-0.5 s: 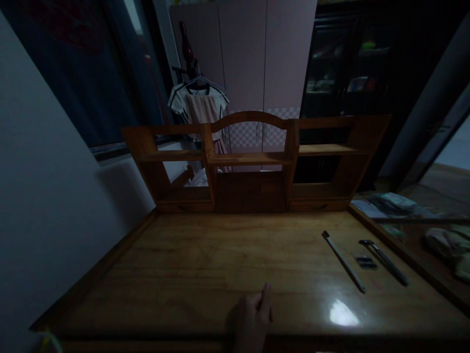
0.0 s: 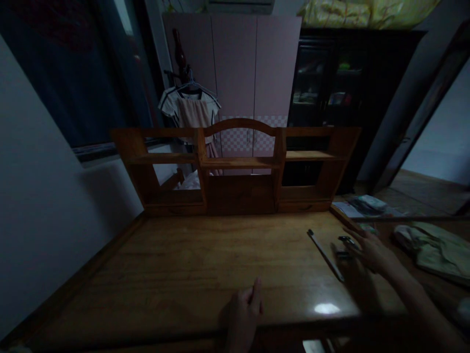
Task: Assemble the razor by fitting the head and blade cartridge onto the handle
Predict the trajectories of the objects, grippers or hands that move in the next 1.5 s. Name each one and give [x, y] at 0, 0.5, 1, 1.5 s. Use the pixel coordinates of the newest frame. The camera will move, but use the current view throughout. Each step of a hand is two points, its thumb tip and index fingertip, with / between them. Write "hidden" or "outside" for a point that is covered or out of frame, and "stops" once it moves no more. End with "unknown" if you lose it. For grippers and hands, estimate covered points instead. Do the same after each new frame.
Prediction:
black and silver razor: [351, 244] [339, 244] [325, 244] [277, 247]
white toothbrush with dark bristles: [325, 255] [325, 255] [325, 255] [269, 255]
blade cartridge in clear case: [342, 254] [342, 254] [327, 260] [274, 262]
left hand: [260, 282]/[260, 310] [260, 283]/[259, 311] [260, 283]/[259, 311] [263, 283]/[266, 292]

